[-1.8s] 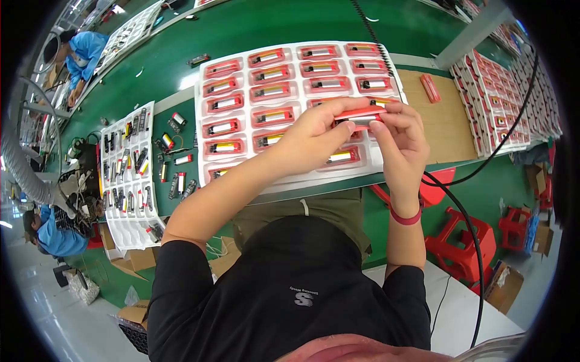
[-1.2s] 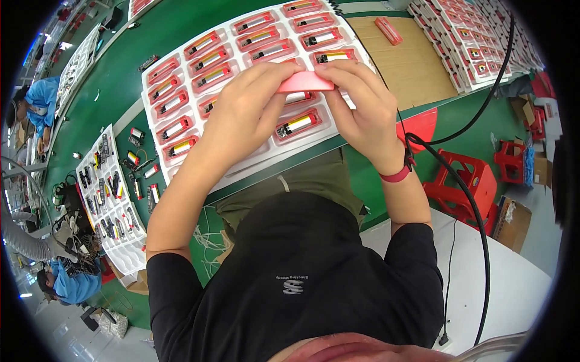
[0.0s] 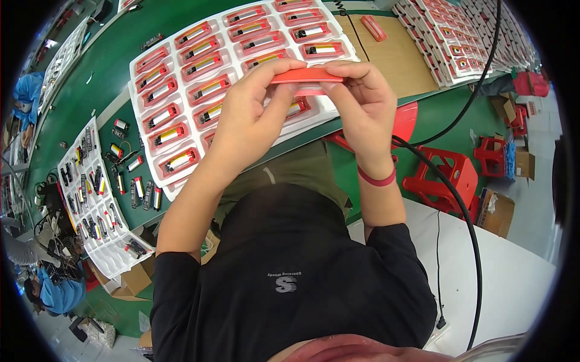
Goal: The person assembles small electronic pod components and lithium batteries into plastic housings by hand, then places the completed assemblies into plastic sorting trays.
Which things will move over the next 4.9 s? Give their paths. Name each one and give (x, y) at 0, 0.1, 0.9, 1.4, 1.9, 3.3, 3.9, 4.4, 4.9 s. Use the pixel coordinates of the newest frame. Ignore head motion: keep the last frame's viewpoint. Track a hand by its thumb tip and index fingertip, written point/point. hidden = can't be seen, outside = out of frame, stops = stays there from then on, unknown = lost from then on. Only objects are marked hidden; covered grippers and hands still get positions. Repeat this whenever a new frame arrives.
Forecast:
white tray of filled red housings: (234, 86) (234, 86) (234, 86) (234, 86) (240, 77) (237, 70) (203, 59) (173, 32) (136, 9)
red plastic housing: (306, 77) (306, 81) (307, 115) (330, 117) outside stops
left hand: (296, 91)/(300, 68) (290, 91)/(297, 68) (282, 118)/(287, 76) (273, 215)/(261, 212) (155, 127)/(138, 116) (146, 102)/(147, 80) (119, 85)/(124, 60) (93, 56)/(100, 35) (87, 37)/(89, 26)
right hand: (329, 84)/(330, 69) (328, 87)/(329, 71) (328, 113)/(334, 98) (354, 109)/(349, 93) (368, 82)/(367, 67) (346, 21)/(332, 8) outside outside outside

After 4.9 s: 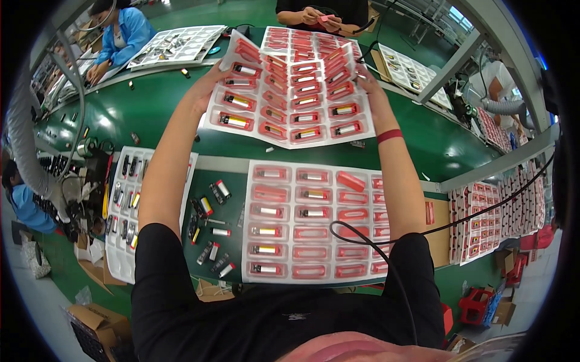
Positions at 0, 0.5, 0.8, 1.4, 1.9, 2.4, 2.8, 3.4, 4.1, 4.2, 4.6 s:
white tray of filled red housings: (290, 95) (285, 105) (290, 107) (351, 126) stops
battery and pod module: (358, 144) (358, 144) (358, 144) (376, 159) (358, 181) (353, 193) (367, 201) (369, 190) (380, 198) (380, 200) (387, 201)
red plastic housing: (312, 233) (312, 233) (312, 233) (312, 233) (312, 233) (312, 233) (316, 231) (343, 173) (348, 187) stops
battery and pod module: (197, 138) hidden hidden hidden (226, 266) (224, 240) (221, 249) hidden hidden hidden hidden
left hand: (232, 73)/(235, 57) (226, 98)/(228, 94) (224, 95)/(217, 86) (263, 176)/(268, 167) (233, 266)/(229, 255) (235, 236)/(233, 227) (307, 227)/(310, 219) (331, 159)/(342, 158) (341, 180)/(356, 166) (345, 188)/(357, 168) (341, 185)/(352, 175)
right hand: (357, 77)/(353, 64) (355, 110)/(358, 104) (360, 143)/(360, 118) (372, 161)/(371, 147) (363, 177)/(357, 171) (357, 191)/(358, 167) (370, 198)/(367, 182) (368, 186)/(365, 172) (374, 193)/(373, 185) (373, 195)/(372, 186) (370, 198)/(368, 190)

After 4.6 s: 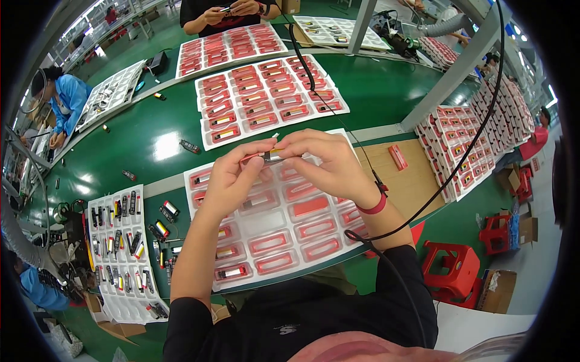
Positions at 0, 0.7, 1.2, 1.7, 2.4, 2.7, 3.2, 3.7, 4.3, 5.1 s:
battery and pod module: (276, 155) (271, 163) (269, 155) (263, 157) (262, 200) (262, 214) (261, 223) stops
red plastic housing: (258, 157) (274, 151) (265, 156) (260, 158) (268, 158) (261, 216) (260, 223) stops
battery and pod module: (189, 146) (189, 146) (189, 146) (189, 146) (189, 146) (189, 146) (189, 146) (261, 144) (281, 164) (266, 170)
red plastic housing: (269, 243) (269, 243) (269, 243) (269, 243) (269, 243) (269, 243) (279, 238) (248, 180) (258, 133) (263, 140)
left hand: (260, 161)/(270, 147) (284, 177)/(287, 150) (270, 166)/(273, 138) (269, 163)/(278, 137) (264, 161)/(268, 139) (246, 178)/(248, 161) (261, 242)/(262, 239) (237, 183)/(244, 172) (264, 171)/(264, 144) (265, 173)/(266, 158)
right hand: (293, 163)/(284, 154) (289, 167)/(281, 159) (296, 157)/(288, 148) (293, 154)/(285, 147) (297, 152)/(286, 139) (278, 200)/(276, 192) (244, 133)/(246, 129) (275, 125)/(268, 124) (305, 142)/(295, 139) (284, 154)/(275, 152)

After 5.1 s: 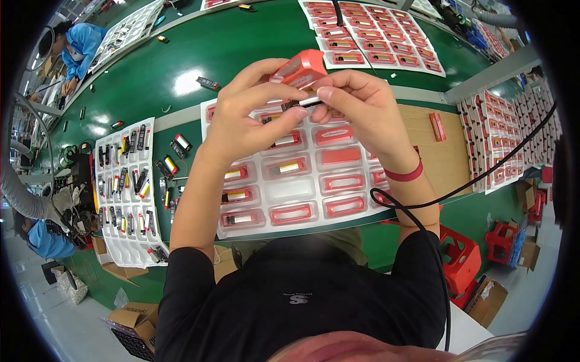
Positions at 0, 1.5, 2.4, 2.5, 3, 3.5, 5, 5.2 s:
battery and pod module: (304, 103) (305, 99) (304, 88) (305, 90) (302, 89) (304, 90) hidden hidden
red plastic housing: (300, 71) (312, 122) (303, 91) (304, 93) (302, 91) (304, 90) (306, 85) (309, 89)
left hand: (298, 110)/(302, 91) (305, 123)/(319, 88) (301, 99)/(309, 74) (297, 99)/(309, 76) (307, 115)/(311, 71) (308, 106)/(311, 75) (286, 91)/(294, 71) (286, 99)/(298, 78)
right hand: (325, 90)/(313, 87) (343, 90)/(339, 77) (333, 84)/(329, 76) (335, 84)/(330, 78) (331, 86)/(329, 79) (328, 85)/(327, 81) (330, 93)/(322, 75) (334, 97)/(323, 76)

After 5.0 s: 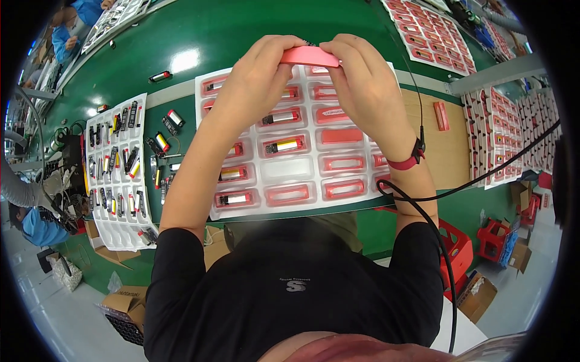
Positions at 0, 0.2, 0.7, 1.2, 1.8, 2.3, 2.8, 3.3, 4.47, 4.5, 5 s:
red plastic housing: (310, 57) (314, 62) (295, 107) (288, 168) stops
battery and pod module: (250, 39) (250, 39) (250, 39) (324, 36) (331, 67) (338, 54) (326, 71) (308, 78) hidden hidden hidden
red plastic housing: (288, 195) (288, 195) (288, 195) (288, 195) (296, 194) (285, 94) (301, 78) (307, 79) (319, 69) (319, 68) (327, 69)
left hand: (288, 63)/(298, 43) (288, 71)/(303, 49) (286, 113)/(299, 94) (276, 170)/(283, 162) (288, 204)/(295, 188) (274, 71)/(301, 71) (297, 48)/(318, 55) (302, 51)/(325, 56) (299, 83)/(319, 56) (299, 82)/(319, 55) (293, 77)/(314, 53)
right hand: (336, 67)/(329, 48) (340, 72)/(330, 48) (322, 116)/(317, 99) (328, 40)/(327, 32) (349, 60)/(336, 58) (361, 61)/(350, 43) (349, 68)/(345, 53) (330, 72)/(330, 60) (344, 76)/(334, 55) (345, 74)/(334, 54) (350, 75)/(341, 54)

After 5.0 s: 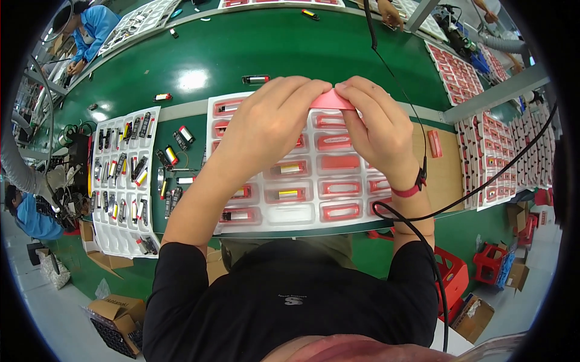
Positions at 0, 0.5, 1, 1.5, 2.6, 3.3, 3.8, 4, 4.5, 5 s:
battery and pod module: hidden hidden (334, 107) hidden (290, 215) stops
red plastic housing: (332, 100) (331, 102) (325, 123) (306, 162) (290, 215) stops
battery and pod module: (256, 80) (256, 80) (256, 80) (256, 80) (386, 67) (369, 69) (360, 63) (347, 69) (339, 68) (336, 69)
red plastic housing: (333, 100) (333, 100) (333, 100) (333, 100) (338, 99) (338, 94) (318, 76) (327, 74) stops
left hand: (301, 106)/(321, 85) (295, 107)/(318, 69) (303, 120)/(325, 95) (282, 166)/(298, 153) (324, 104)/(326, 97) (338, 107)/(330, 71) (320, 74)/(317, 76) (311, 64)/(323, 69) (313, 70)/(336, 63) (324, 79)/(333, 67)
right hand: (351, 106)/(344, 87) (350, 111)/(345, 92) (341, 126)/(348, 111) (318, 113)/(314, 103) (386, 70)/(381, 61) (374, 68)/(369, 61) (372, 71)/(368, 62) (359, 77)/(356, 68) (354, 74)/(354, 67) (349, 74)/(350, 62)

